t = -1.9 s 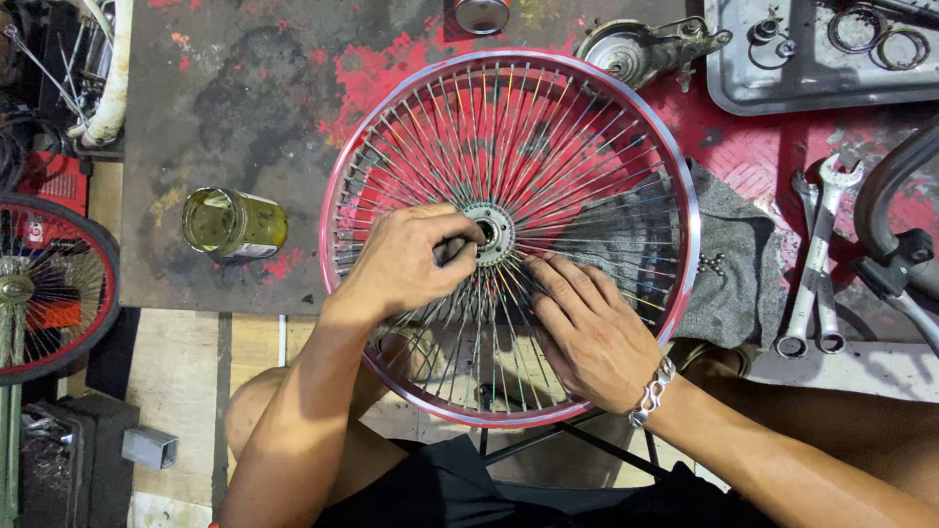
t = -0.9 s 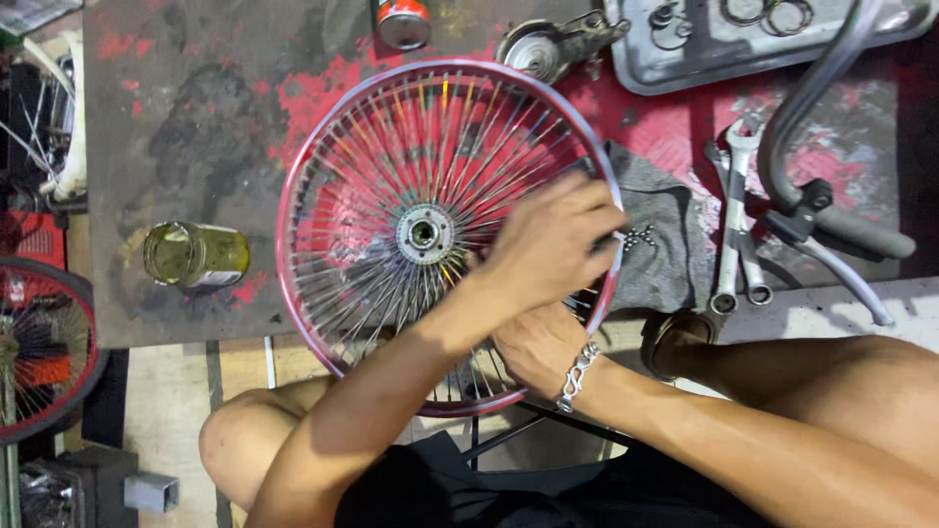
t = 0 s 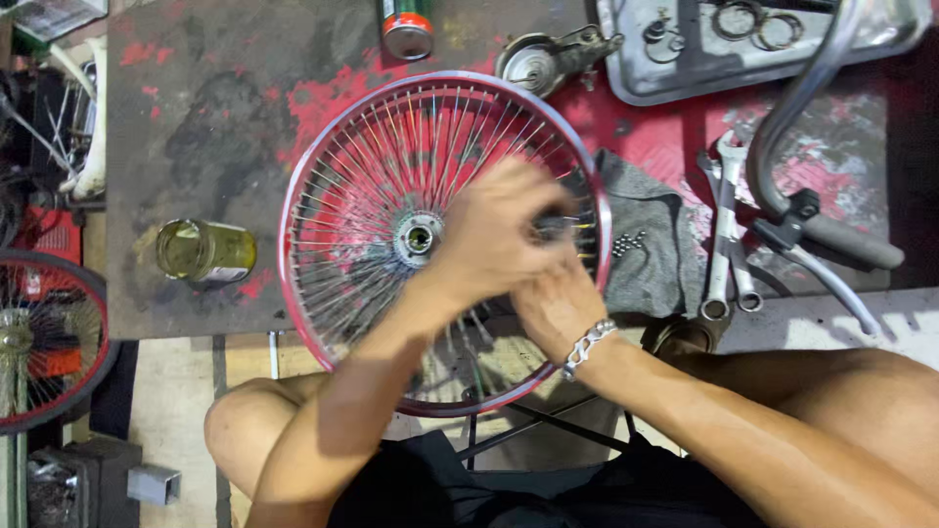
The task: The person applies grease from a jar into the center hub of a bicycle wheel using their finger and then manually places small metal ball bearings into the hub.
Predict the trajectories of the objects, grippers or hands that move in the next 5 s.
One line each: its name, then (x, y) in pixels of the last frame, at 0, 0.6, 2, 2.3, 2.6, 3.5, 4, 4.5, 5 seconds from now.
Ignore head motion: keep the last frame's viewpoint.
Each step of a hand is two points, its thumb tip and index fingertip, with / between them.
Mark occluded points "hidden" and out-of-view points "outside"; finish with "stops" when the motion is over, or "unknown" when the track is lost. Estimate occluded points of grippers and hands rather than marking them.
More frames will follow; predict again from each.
left hand: (560, 245)/(554, 214) (423, 261)/(419, 243) (428, 257)/(427, 239) (566, 257)/(561, 241) (654, 232)/(648, 231) (430, 245)/(421, 228) (417, 272)/(416, 255) stops
right hand: (522, 293)/(514, 257) (500, 286)/(497, 239) (501, 286)/(498, 240) (507, 325)/(493, 293) (499, 316)/(479, 269) (503, 312)/(493, 259) (513, 292)/(487, 251) stops

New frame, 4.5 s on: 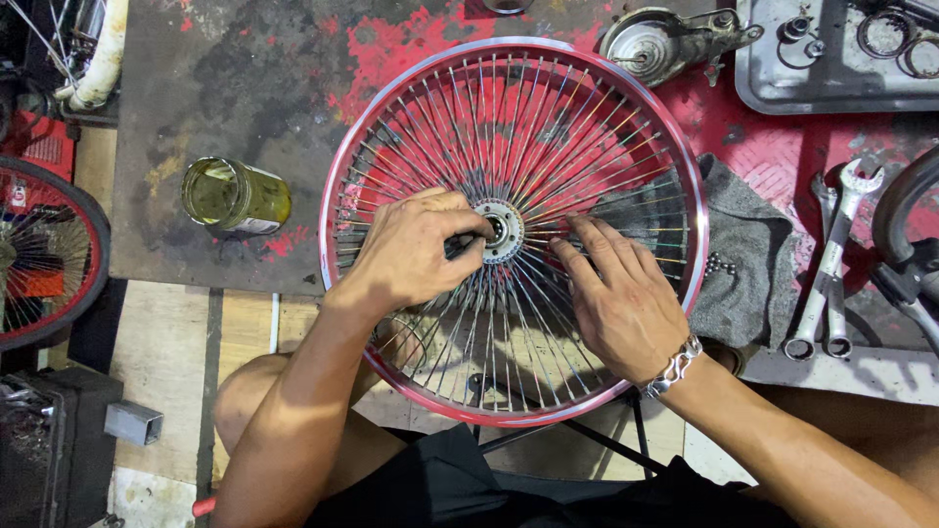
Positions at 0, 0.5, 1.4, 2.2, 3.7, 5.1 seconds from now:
left hand: (480, 249)/(485, 235) (480, 250)/(484, 233) (479, 245)/(490, 232) (476, 243)/(497, 208) (716, 197)/(714, 183) (731, 241)/(727, 240)
right hand: (581, 288)/(562, 238) (581, 289)/(562, 238) (588, 294)/(568, 242) (587, 294)/(566, 243) (530, 317)/(530, 254) (524, 314)/(529, 251)

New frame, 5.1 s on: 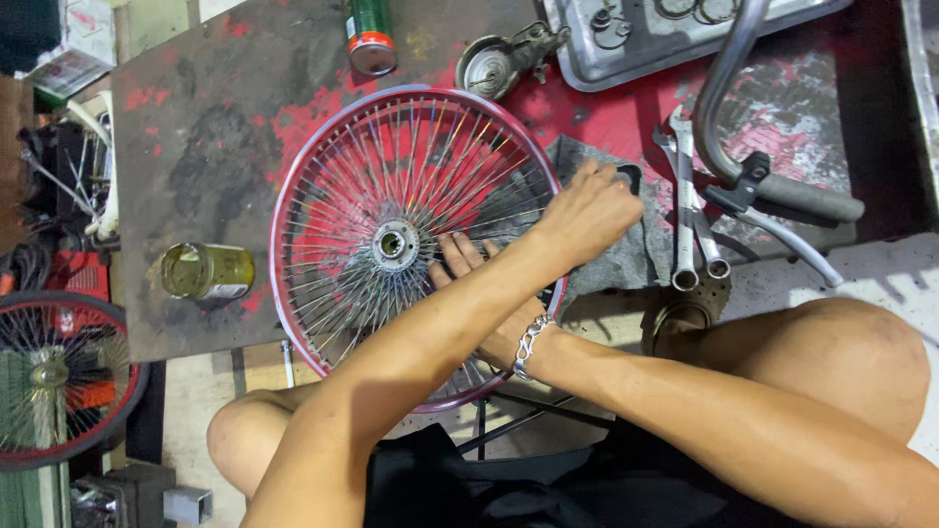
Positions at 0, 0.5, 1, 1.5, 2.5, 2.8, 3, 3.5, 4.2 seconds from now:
red-rimmed spoked bicycle wheel: (411, 246) (411, 250) (406, 263) stops
left hand: (615, 214)/(613, 215) (511, 203)/(505, 175) (374, 285)/(374, 265) (383, 287)/(385, 266) (372, 280)/(371, 263) (378, 285)/(380, 269) (381, 285)/(384, 268) (375, 284)/(387, 254) (368, 272)/(373, 247)
right hand: (446, 317)/(436, 262) (472, 305)/(456, 267) (480, 289)/(444, 250) (479, 288)/(442, 251) (480, 280)/(449, 248) (485, 266)/(456, 238) (488, 269)/(456, 237) (488, 271)/(456, 238) (468, 290)/(444, 257)

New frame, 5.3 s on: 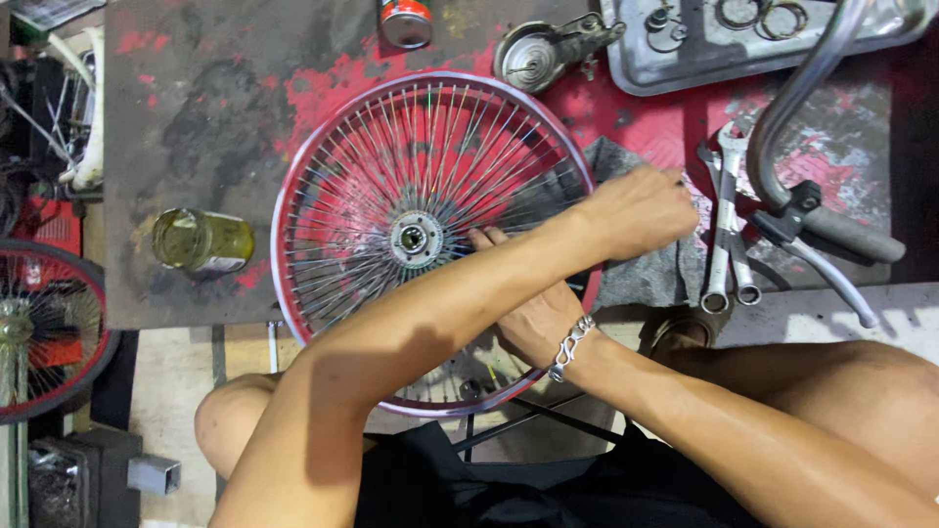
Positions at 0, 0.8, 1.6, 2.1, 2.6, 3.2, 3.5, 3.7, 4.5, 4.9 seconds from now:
left hand: (666, 226)/(659, 220) (412, 271)/(410, 251) (413, 265)/(414, 251) (413, 266)/(414, 252) (516, 237)/(512, 221) (648, 211)/(638, 206) (637, 223)/(639, 190) (509, 199)/(502, 173) (419, 276)/(417, 259) (416, 273)/(419, 259)
right hand: (485, 304)/(463, 253) (490, 280)/(476, 240) (490, 281)/(476, 241) (490, 280)/(477, 242) (494, 308)/(486, 277) (496, 293)/(474, 255) (494, 303)/(487, 264) (497, 295)/(485, 251) (500, 281)/(478, 249) (501, 282)/(479, 249)

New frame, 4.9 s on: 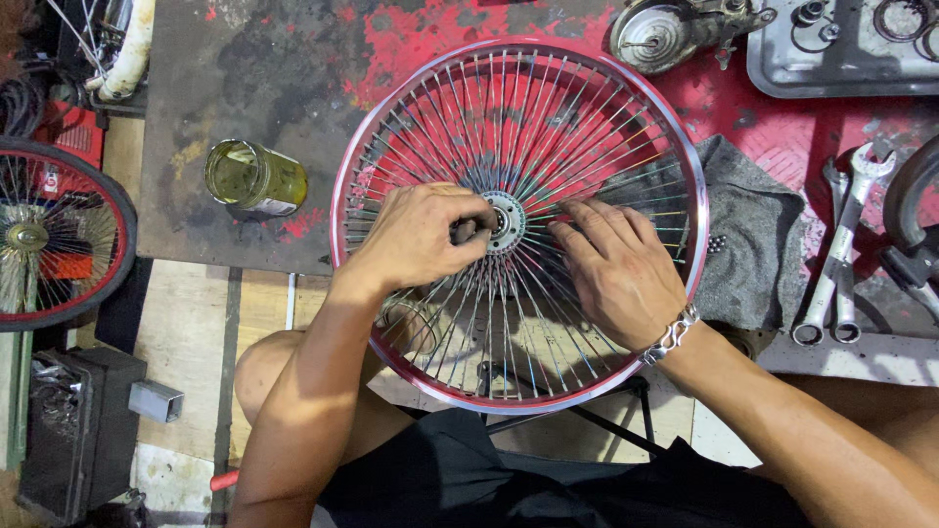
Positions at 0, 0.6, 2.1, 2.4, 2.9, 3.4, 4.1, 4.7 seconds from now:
left hand: (482, 239)/(485, 223) (528, 204)/(527, 189) (484, 234)/(478, 216) (484, 241)/(481, 226) (486, 247)/(487, 232) (483, 249)/(486, 233) (468, 238)/(477, 214) (469, 242)/(478, 221)
right hand: (574, 261)/(558, 222) (544, 301)/(540, 251) (574, 282)/(549, 243) (575, 280)/(549, 242) stops

